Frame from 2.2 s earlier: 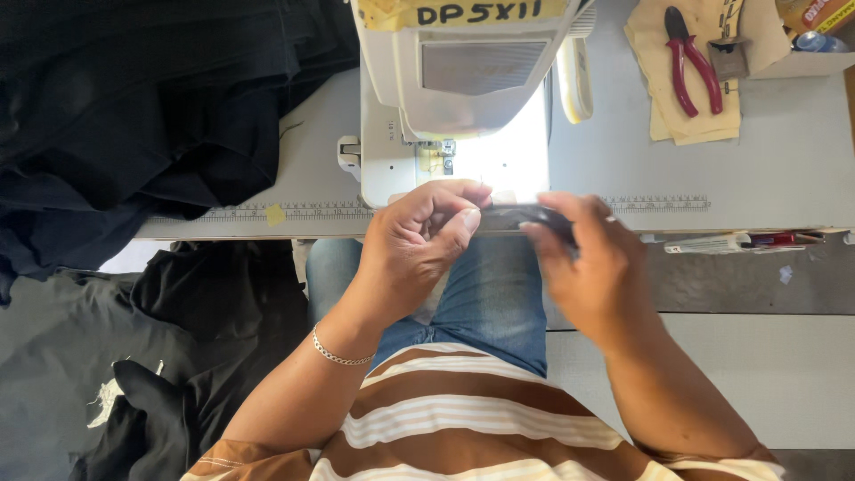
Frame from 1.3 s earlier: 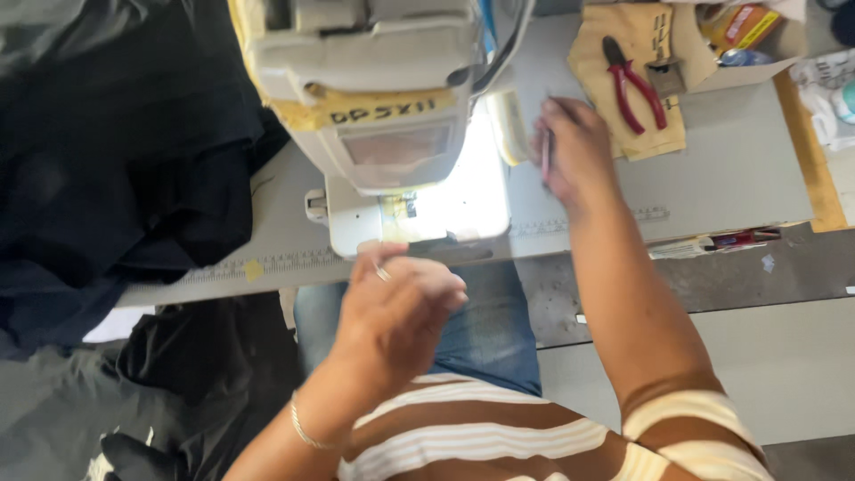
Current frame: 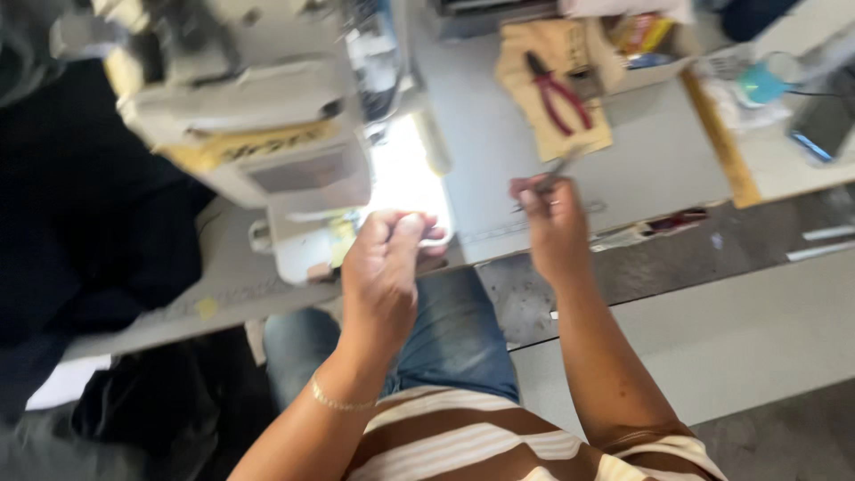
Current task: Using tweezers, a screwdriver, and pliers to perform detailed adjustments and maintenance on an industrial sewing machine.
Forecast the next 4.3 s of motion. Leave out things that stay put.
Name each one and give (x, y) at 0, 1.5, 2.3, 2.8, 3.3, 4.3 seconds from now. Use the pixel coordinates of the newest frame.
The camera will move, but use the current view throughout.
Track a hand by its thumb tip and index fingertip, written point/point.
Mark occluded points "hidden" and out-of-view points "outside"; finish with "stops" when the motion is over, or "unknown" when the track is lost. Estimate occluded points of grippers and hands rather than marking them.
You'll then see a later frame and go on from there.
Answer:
metal tweezers: (545, 183) (506, 190) (533, 164) (510, 170) (504, 160) (409, 255)
left hand: (417, 225)/(430, 228) (414, 217)/(423, 219) (412, 290)/(399, 252) (264, 111)/(232, 119) (134, 170)/(212, 222) (119, 249)/(126, 238)
right hand: (528, 198)/(531, 193) (454, 209)/(466, 196) (486, 184)/(500, 169) (454, 145)/(460, 140) (454, 123)/(466, 136) (387, 233)/(383, 235)

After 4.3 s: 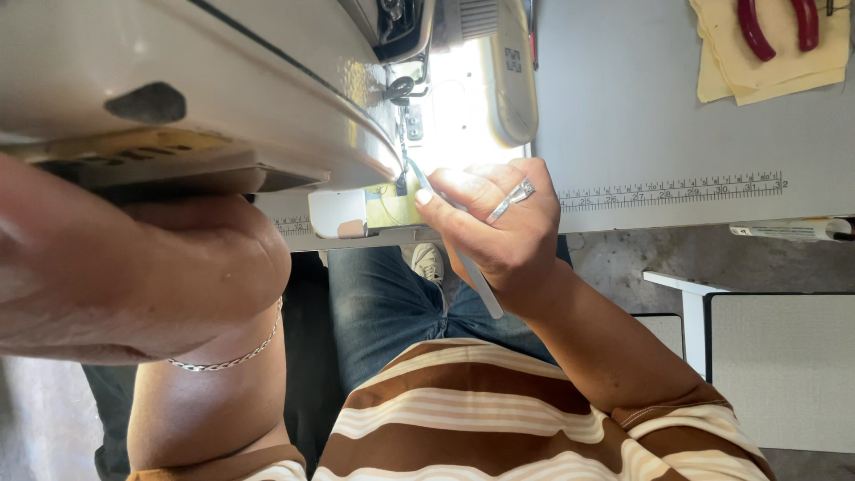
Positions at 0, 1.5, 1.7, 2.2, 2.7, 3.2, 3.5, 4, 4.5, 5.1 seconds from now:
left hand: (60, 234)/(87, 208) (35, 173)/(47, 171) (27, 166)/(49, 170) (16, 214)/(54, 210) (39, 171)/(38, 182) (42, 210)/(62, 205) (17, 241)/(59, 226) (12, 221)/(57, 214) (13, 246)/(56, 230) (16, 203)/(59, 191)

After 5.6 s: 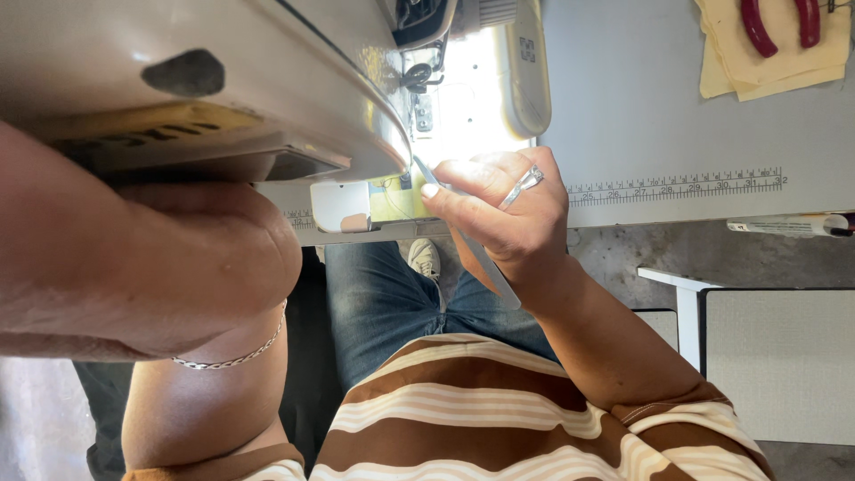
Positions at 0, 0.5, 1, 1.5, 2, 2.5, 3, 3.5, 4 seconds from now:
left hand: (29, 251)/(59, 232) (35, 261)/(73, 233) (28, 258)/(66, 235) (49, 231)/(72, 210) (49, 225)/(71, 200) (22, 227)/(64, 220) (42, 210)/(57, 196) (101, 218)/(86, 211) (107, 224)/(89, 206)

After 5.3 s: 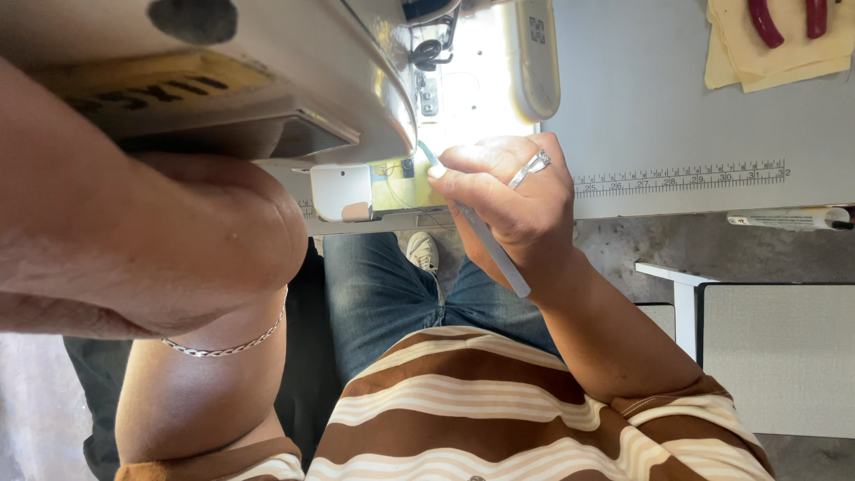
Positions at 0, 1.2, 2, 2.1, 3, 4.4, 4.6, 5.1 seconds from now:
left hand: (88, 208)/(92, 199) (53, 165)/(57, 172) (51, 175)/(59, 175) (53, 172)/(58, 172) (72, 181)/(67, 175) (76, 219)/(86, 201) (78, 239)/(88, 222) (34, 176)/(48, 175)

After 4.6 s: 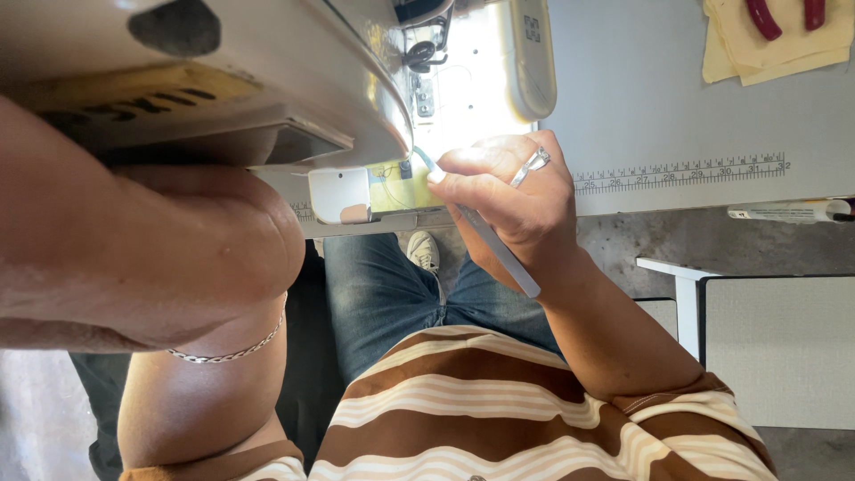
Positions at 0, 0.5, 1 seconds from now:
left hand: (71, 249)/(81, 231) (23, 186)/(38, 184) (48, 248)/(93, 232)

